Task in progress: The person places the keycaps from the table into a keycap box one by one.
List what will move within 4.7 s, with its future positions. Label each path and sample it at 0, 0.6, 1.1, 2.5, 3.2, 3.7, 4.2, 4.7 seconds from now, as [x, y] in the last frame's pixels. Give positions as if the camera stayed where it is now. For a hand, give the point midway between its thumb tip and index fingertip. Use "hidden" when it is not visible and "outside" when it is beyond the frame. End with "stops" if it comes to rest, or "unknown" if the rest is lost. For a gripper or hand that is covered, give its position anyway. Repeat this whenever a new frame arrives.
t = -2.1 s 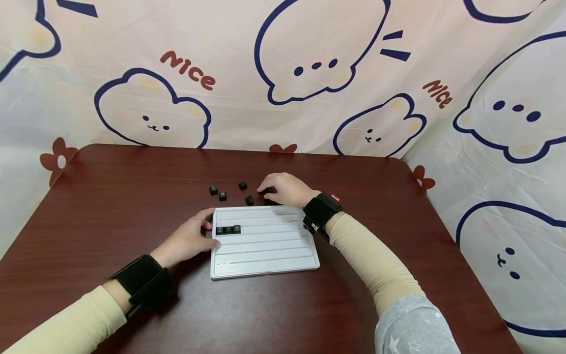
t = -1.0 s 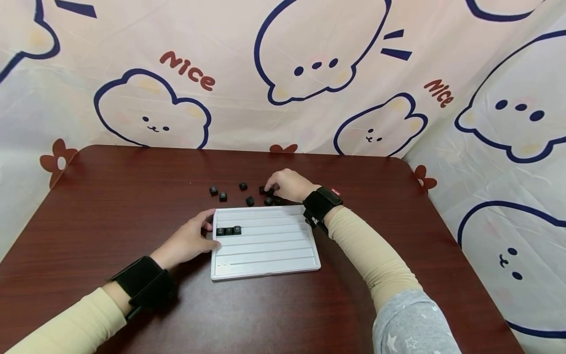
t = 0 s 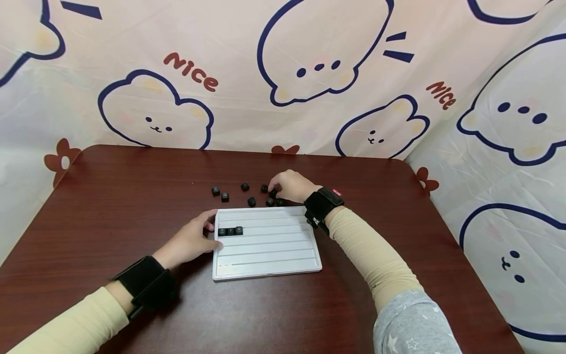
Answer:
black keycap: [272, 194] [272, 193] [274, 194] [278, 204] [273, 216] [264, 222] [259, 223] [254, 226]
right hand: [282, 195] [281, 195] [282, 196] [287, 207] [281, 219] [273, 225] [268, 227] [263, 229]

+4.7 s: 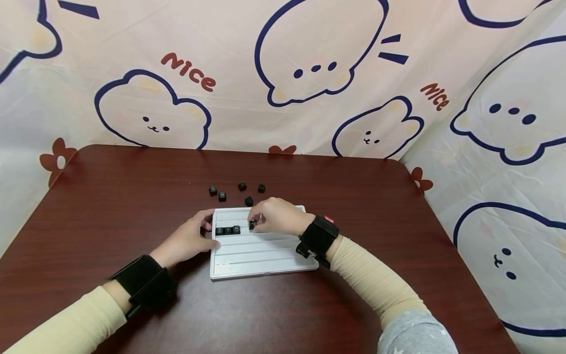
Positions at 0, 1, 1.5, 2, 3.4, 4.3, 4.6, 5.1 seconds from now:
right hand: [261, 228] [255, 230] [253, 231] [253, 232] [255, 230] [268, 197] [269, 189] [269, 185]

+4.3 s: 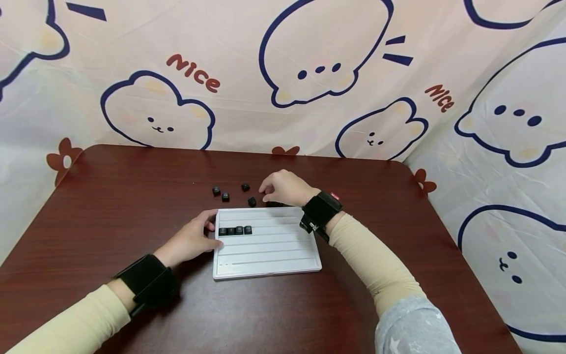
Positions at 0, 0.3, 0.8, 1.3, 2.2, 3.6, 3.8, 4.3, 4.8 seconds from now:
black keycap: [264, 189] [264, 189] [263, 189] [262, 188] [263, 189] [265, 190] [266, 191] [265, 196] [265, 202]
right hand: [271, 197] [272, 190] [273, 186] [271, 187] [270, 188] [273, 192] [273, 194] [271, 199] [271, 206]

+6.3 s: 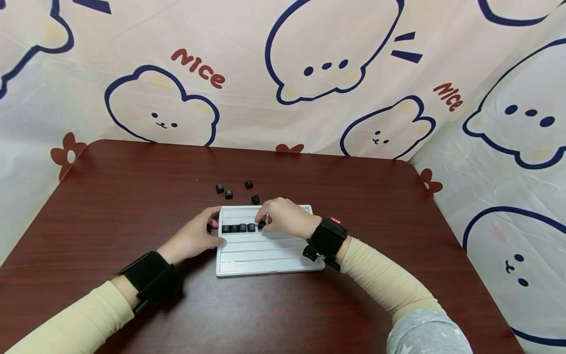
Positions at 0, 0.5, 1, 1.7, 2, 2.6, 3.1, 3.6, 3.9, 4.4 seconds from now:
right hand: [268, 228] [267, 230] [266, 229] [270, 228] [270, 228] [272, 228] [282, 211] [292, 195] stops

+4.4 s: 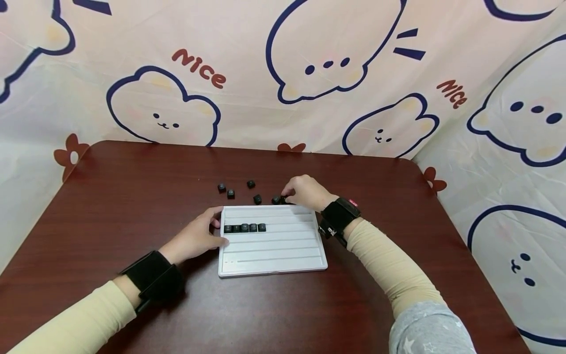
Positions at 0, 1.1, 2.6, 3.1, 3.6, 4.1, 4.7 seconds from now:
black keycap: [283, 200] [283, 199] [285, 199] [285, 205] [283, 212] [280, 218] [276, 223]
right hand: [294, 198] [292, 200] [294, 201] [293, 207] [293, 215] [290, 220] [286, 224]

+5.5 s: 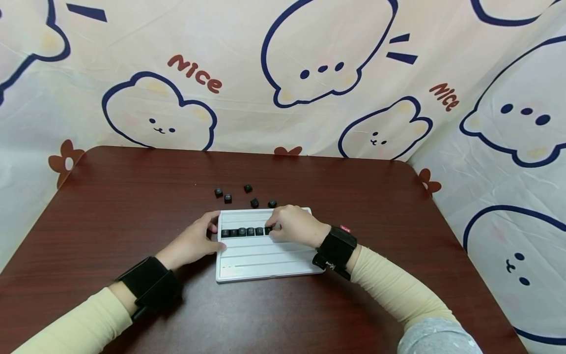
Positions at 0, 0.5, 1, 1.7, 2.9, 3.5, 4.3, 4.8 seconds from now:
right hand: [279, 231] [278, 232] [278, 231] [281, 229] [284, 204] stops

